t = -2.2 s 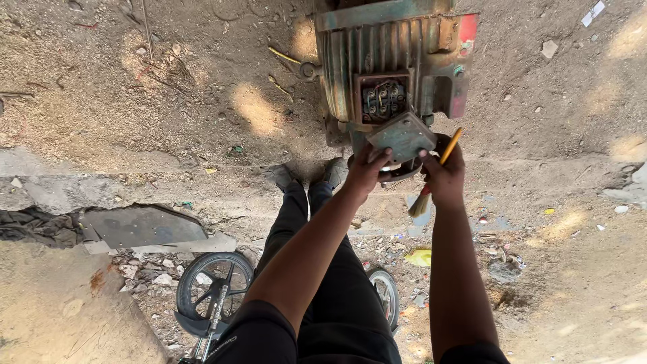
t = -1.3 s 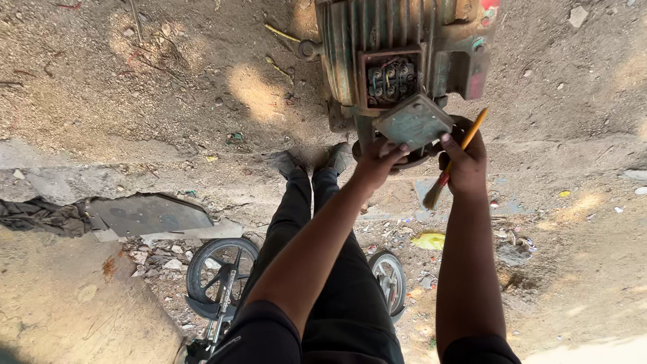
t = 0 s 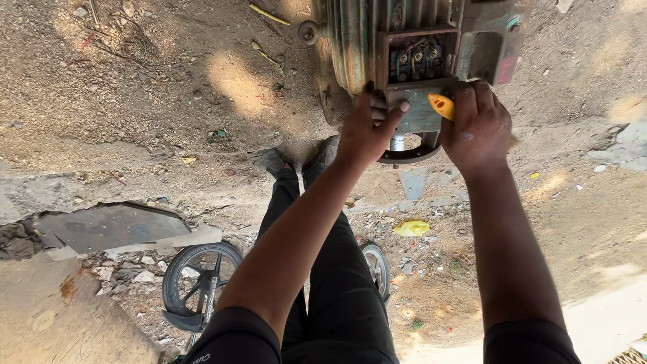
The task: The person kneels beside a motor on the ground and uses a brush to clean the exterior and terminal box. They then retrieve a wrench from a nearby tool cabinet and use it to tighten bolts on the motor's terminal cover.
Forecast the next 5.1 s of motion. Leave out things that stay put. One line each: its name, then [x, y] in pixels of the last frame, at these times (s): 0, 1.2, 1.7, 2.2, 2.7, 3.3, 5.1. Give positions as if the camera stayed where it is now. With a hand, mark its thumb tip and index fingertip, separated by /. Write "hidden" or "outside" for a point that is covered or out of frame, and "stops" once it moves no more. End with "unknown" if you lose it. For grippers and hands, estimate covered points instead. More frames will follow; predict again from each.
yellow-handled paintbrush: [470, 119] [445, 115] [429, 96] [466, 79] [464, 64] [466, 67] outside
square green metal terminal cover: [417, 109] [395, 103] [386, 92] [409, 88] [412, 77] [413, 72] [420, 80]
right hand: [451, 106]/[453, 91] [430, 99]/[439, 88] [412, 79]/[421, 66] [431, 75]/[449, 57] [433, 58]/[451, 40] [434, 52]/[460, 33] outside

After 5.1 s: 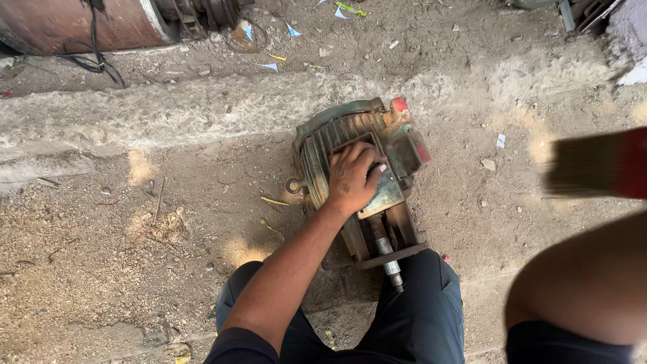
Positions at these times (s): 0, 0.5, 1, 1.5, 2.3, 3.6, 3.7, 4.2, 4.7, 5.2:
yellow-handled paintbrush: [622, 164] [520, 171] [467, 175] [434, 178] [419, 167] [448, 200] [440, 205] [425, 224] [406, 228] [414, 228]
square green metal terminal cover: [378, 192] [378, 191] [377, 191] [374, 188] [377, 188] [395, 190] [388, 188] [381, 187] [373, 186] [371, 190]
left hand: [380, 168]/[381, 160] [379, 170]/[378, 160] [379, 170]/[377, 160] [361, 179]/[355, 159] [365, 199]/[355, 204] [390, 211]/[391, 216] [378, 208]/[375, 213] [364, 201]/[353, 200] [355, 195]/[341, 193] [358, 203]/[345, 197]

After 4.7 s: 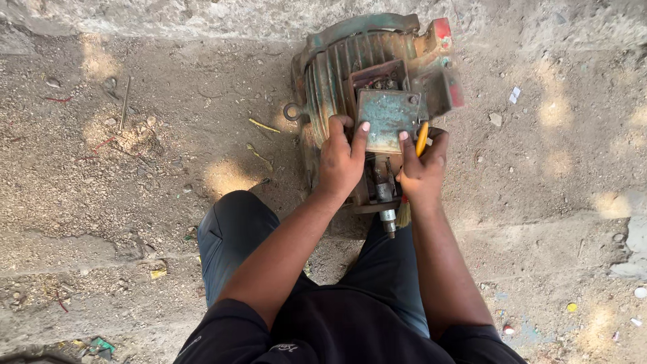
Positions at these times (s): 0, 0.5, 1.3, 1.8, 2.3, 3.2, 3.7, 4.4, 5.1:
yellow-handled paintbrush: [413, 172] [422, 173] [417, 179] [449, 125] [471, 109] [470, 106] [479, 103] [481, 105] [447, 153]
square green metal terminal cover: [388, 121] [384, 125] [385, 121] [396, 129] [407, 130] [427, 131] [419, 128] [423, 131] [398, 132]
left hand: [366, 128]/[350, 124] [368, 138]/[353, 129] [357, 133]/[346, 131] [376, 149]/[346, 124] [393, 143]/[397, 148] [417, 150]/[420, 151] [409, 145]/[414, 143] [410, 149]/[411, 151] [409, 118]/[402, 96]
right hand: [403, 133]/[423, 136] [406, 139]/[419, 129] [397, 147]/[402, 142] [423, 121]/[441, 106] [413, 100]/[433, 86] [439, 101]/[456, 92] [435, 101]/[446, 85] [440, 108]/[446, 84] [425, 130]/[428, 123]

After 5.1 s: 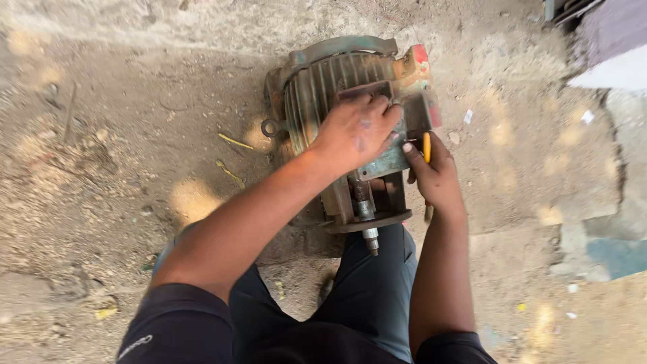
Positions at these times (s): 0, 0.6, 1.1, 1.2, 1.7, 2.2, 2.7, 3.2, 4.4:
yellow-handled paintbrush: [428, 170] [393, 168] [395, 166] [395, 169] [395, 167] [391, 165] [390, 168] [393, 168] [401, 165]
square green metal terminal cover: [381, 150] [368, 153] [369, 153] [369, 153] [372, 153] [369, 153] [370, 153] [373, 153] [379, 143]
left hand: [393, 137]/[388, 115] [366, 135]/[366, 119] [364, 136]/[363, 116] [361, 135]/[361, 114] [370, 134]/[360, 118] [367, 131]/[357, 119] [369, 128]/[357, 118] [368, 129]/[362, 115] [340, 100]/[327, 54]
right hand: [406, 148]/[409, 141] [372, 156]/[377, 145] [374, 155]/[377, 146] [375, 156]/[378, 148] [374, 156]/[378, 145] [372, 155]/[375, 148] [369, 163]/[372, 160] [372, 161]/[372, 153] [377, 164]/[385, 139]

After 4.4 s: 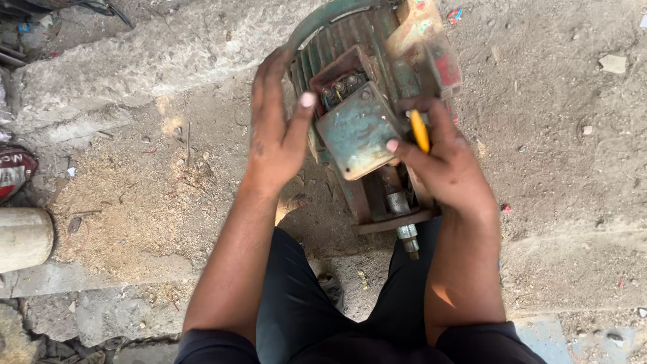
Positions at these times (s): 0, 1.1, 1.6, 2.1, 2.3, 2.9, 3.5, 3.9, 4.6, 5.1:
yellow-handled paintbrush: [426, 145] [417, 156] [410, 159] [425, 155] [507, 161] outside [335, 75] [328, 96] [378, 64] [356, 96]
left hand: [310, 90]/[283, 44] [363, 112]/[349, 95] [369, 103]/[352, 95] [338, 103]/[325, 105] [296, 115]/[289, 116] [337, 119]/[309, 96] [332, 132]/[321, 111] [334, 164]/[318, 147] [263, 322]/[258, 309] [279, 245]/[280, 232]
right hand: [387, 150]/[398, 115] [385, 149]/[399, 115] [382, 150]/[401, 108] [396, 149]/[407, 113] [479, 134]/[477, 116] outside [332, 79]/[337, 74] [309, 102]/[313, 85] [369, 120]/[375, 99] [340, 91]/[345, 75]

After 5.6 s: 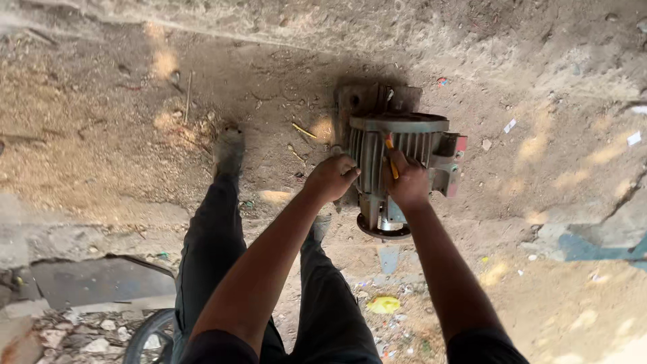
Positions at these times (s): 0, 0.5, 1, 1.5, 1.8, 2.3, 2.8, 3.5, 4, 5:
yellow-handled paintbrush: [391, 157] [371, 176] [369, 174] [362, 165] [361, 148] [368, 165] [367, 156] [321, 167] [343, 170] [359, 182]
left hand: [360, 170]/[352, 165] [348, 136]/[351, 129] [369, 110]/[386, 105] [379, 118]/[395, 132] [372, 112]/[392, 133] [372, 107]/[399, 134] [380, 133]/[420, 140] [406, 145]/[429, 137] [406, 139]/[422, 136] [405, 138]/[422, 138]
right hand: [388, 167]/[389, 154] [355, 177]/[363, 176] [360, 163]/[364, 164] [357, 159]/[358, 162] [356, 152]/[358, 156] [369, 150]/[368, 154] [359, 154]/[363, 159] [336, 170]/[348, 169] [363, 164]/[365, 170] [374, 169]/[372, 172]

